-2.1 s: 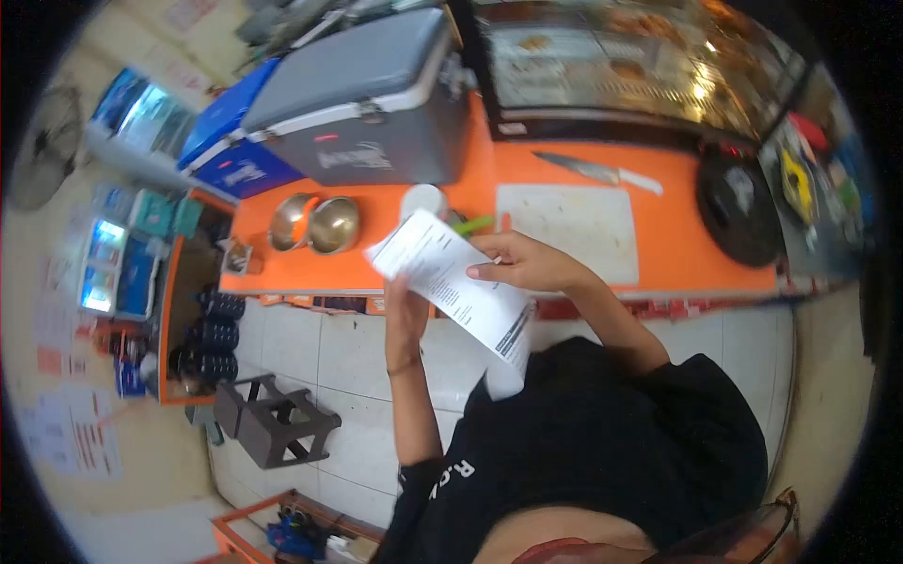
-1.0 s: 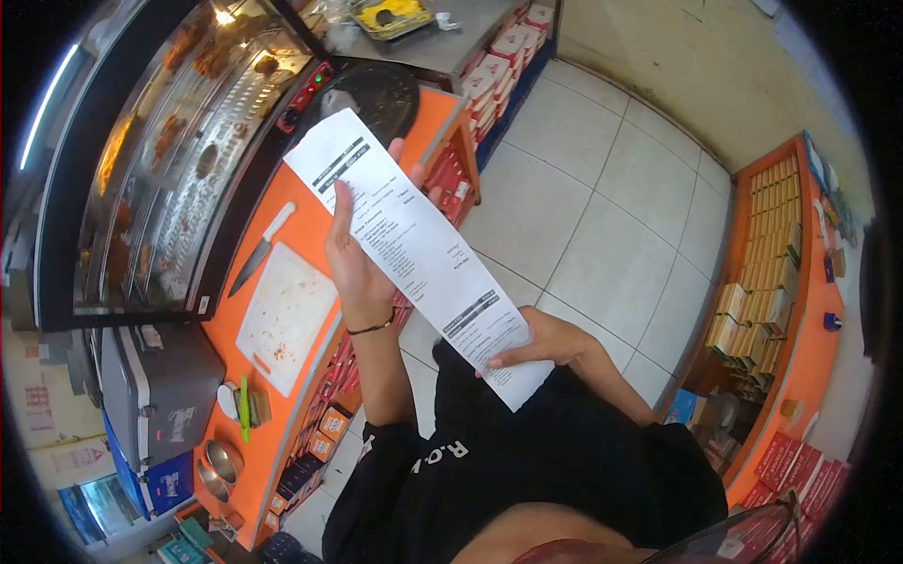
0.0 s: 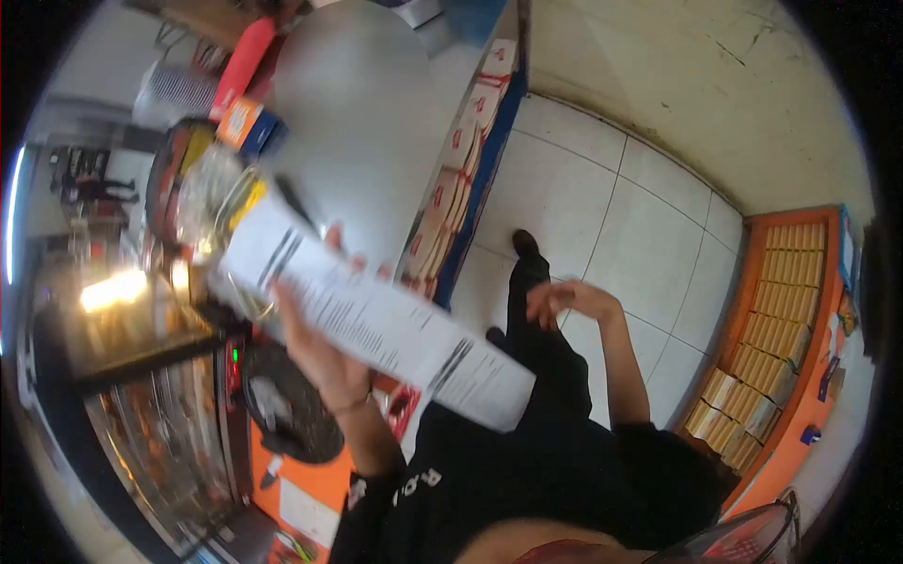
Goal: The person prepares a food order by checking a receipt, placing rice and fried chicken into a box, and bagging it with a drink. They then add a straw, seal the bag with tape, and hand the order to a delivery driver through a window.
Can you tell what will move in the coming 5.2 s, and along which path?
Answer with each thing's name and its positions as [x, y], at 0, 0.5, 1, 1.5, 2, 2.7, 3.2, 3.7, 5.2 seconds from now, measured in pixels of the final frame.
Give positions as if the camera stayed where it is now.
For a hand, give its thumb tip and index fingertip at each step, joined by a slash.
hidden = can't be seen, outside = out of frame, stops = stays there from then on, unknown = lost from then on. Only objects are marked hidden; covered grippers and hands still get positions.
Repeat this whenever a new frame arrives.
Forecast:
long white order receipt: [378, 319] [416, 102] [440, 102] [462, 131] [388, 172] [327, 196] [247, 336] [406, 246] outside
red and white takeout box: hidden hidden hidden [523, 44] [302, 19] [330, 10] [312, 101] [290, 160] hidden
left hand: [270, 286]/[331, 234] [369, 79]/[381, 102] [425, 88]/[426, 116] [464, 121]/[426, 117] [445, 173]/[335, 118] [354, 176]/[316, 175] [236, 291]/[226, 319] [391, 234]/[369, 236] outside
right hand: [554, 304]/[529, 296] [478, 107]/[490, 120] [502, 115]/[512, 123] [540, 89]/[559, 82] [440, 164]/[440, 79] [396, 41]/[373, 48] [356, 115]/[361, 125] [295, 88]/[295, 91] outside

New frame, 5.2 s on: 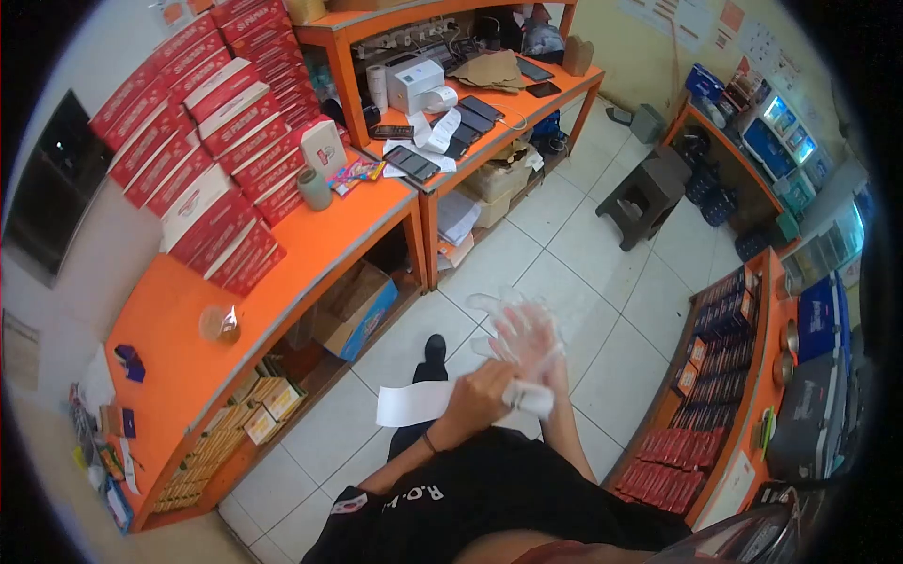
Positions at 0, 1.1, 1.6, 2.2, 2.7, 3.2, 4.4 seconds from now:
long white order receipt: [430, 402] [386, 107] [435, 105] [431, 111] [436, 112] [439, 103] [695, 243]
curled white printed slip: [443, 116] [443, 116] [432, 101] [421, 110] [421, 114] [421, 109] hidden
left hand: [513, 389]/[521, 377] [393, 110]/[382, 111] [436, 104]/[426, 109] [438, 111]/[427, 114] [446, 118]/[435, 116] [447, 103]/[437, 105] [704, 263]/[712, 266]
right hand: [559, 318]/[521, 301] [621, 90]/[604, 91] [603, 80]/[594, 87] [587, 72]/[582, 81] [583, 76]/[577, 82] [579, 73]/[576, 82] [733, 305]/[723, 313]

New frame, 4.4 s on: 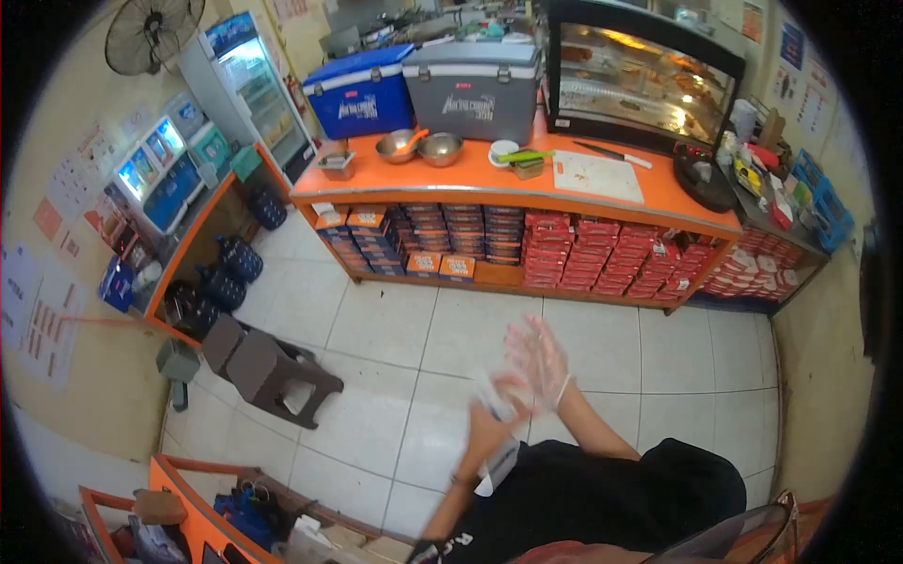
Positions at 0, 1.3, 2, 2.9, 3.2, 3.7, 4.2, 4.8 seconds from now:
long white order receipt: [497, 423] [348, 63] [320, 59] [329, 44] [345, 19] [372, 33] [534, 65] [697, 137]
blue cooler lid: [358, 65] [357, 44] [347, 43] [351, 35] [360, 37] [380, 54] hidden hidden
white wrapped rice ball: hidden hidden hidden hidden hidden [453, 86] [620, 161] [735, 159]
left hand: [529, 402]/[517, 380] [349, 66]/[350, 59] [352, 41]/[348, 34] [353, 23]/[350, 19] [352, 25]/[350, 21] [381, 39]/[379, 35] [539, 67]/[541, 65] [708, 141]/[707, 142]
right hand: [541, 317]/[523, 315] [419, 66]/[419, 67] [356, 53]/[360, 54] [343, 102]/[341, 102] [346, 74]/[343, 73] [457, 77]/[462, 86] [637, 159]/[639, 170] [733, 154]/[744, 167]

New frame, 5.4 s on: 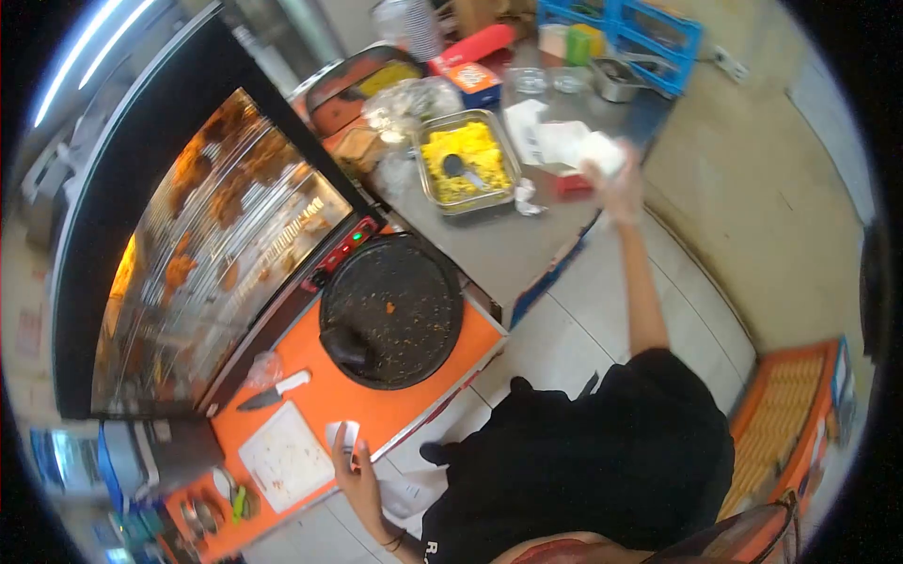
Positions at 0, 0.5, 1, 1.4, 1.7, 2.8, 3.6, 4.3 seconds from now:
long white order receipt: [370, 465] [393, 536] [224, 448] [168, 386] [182, 378] [138, 476] stops
white wrapped rice ball: [600, 154] [555, 154] hidden hidden hidden hidden hidden hidden
sliding glass door of food warmer: [162, 331] [162, 331] [162, 331] [165, 346] [182, 293] [184, 304] stops
left hand: [363, 439]/[349, 425] [352, 517]/[341, 506] [194, 441]/[202, 436] [153, 378]/[141, 369] [176, 362]/[161, 351] [116, 473]/[116, 458] [123, 475]/[121, 455] [119, 481]/[113, 462]
right hand: [590, 158]/[619, 137] [554, 148]/[555, 135] [455, 132]/[455, 116] [190, 285]/[190, 264] [120, 365]/[114, 352] [171, 501]/[160, 472] [176, 498]/[166, 470] [178, 497]/[164, 470]

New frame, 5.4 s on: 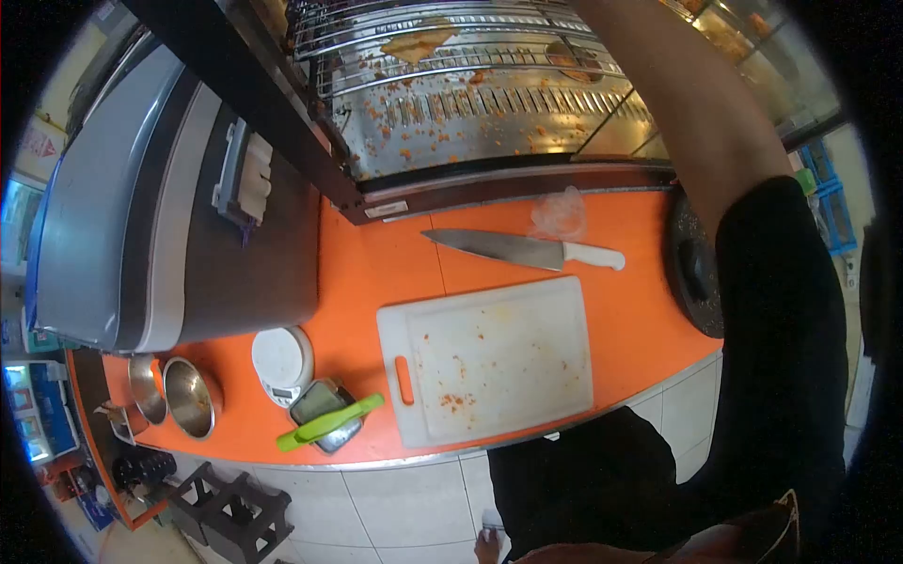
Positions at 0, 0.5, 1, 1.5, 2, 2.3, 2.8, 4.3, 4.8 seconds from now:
long white order receipt: hidden [493, 516] [485, 518] [694, 209] [657, 122] [561, 114] hidden [844, 281] [840, 263]
piece of fried chicken: hidden hidden [590, 117] [765, 217] [775, 262] [784, 284] [803, 253] [795, 225] [795, 225]
sliding glass door of food warmer: [684, 68] [684, 68] [684, 68] [770, 121] [704, 59] [623, 50] [760, 100] hidden hidden

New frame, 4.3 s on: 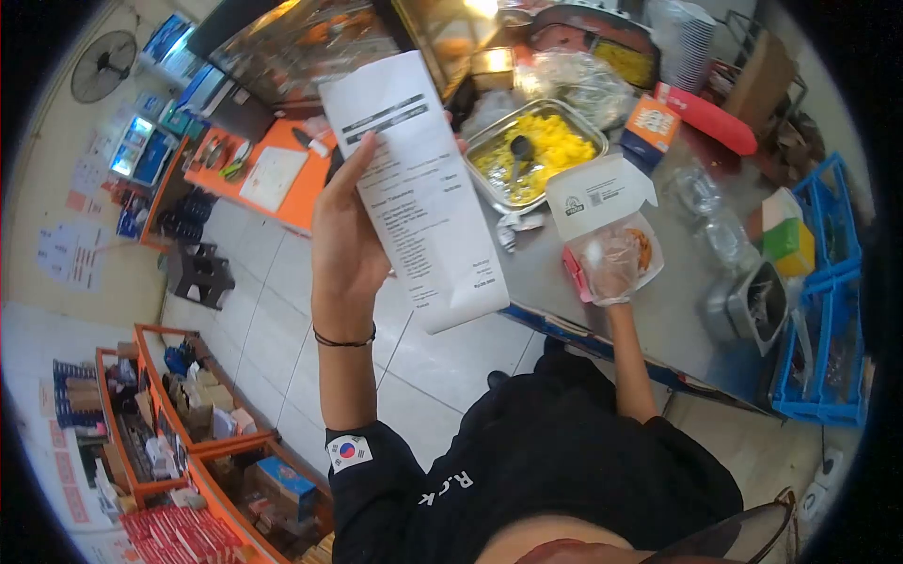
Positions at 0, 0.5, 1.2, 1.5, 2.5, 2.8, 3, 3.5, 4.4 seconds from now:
long white order receipt: [419, 190] [521, 199] [516, 136] [505, 148] [485, 168] [455, 180] [480, 180] [501, 192] [657, 156]
small sauce packet: hidden hidden hidden [599, 85] hidden hidden hidden [627, 248] [627, 248]
left hand: [372, 133]/[428, 114] [508, 123]/[513, 111] [508, 60]/[527, 57] [491, 72]/[510, 65] [420, 116]/[457, 93] [362, 149]/[409, 114] [382, 145]/[437, 113] [420, 146]/[451, 114] [559, 222]/[528, 178]
right hand: [586, 251]/[604, 228] [654, 101]/[657, 90] [574, 112]/[562, 107] [591, 82]/[592, 81] [615, 257]/[630, 239] [616, 265]/[641, 241] [615, 263]/[657, 234] [615, 280]/[672, 254] [574, 330]/[587, 287]

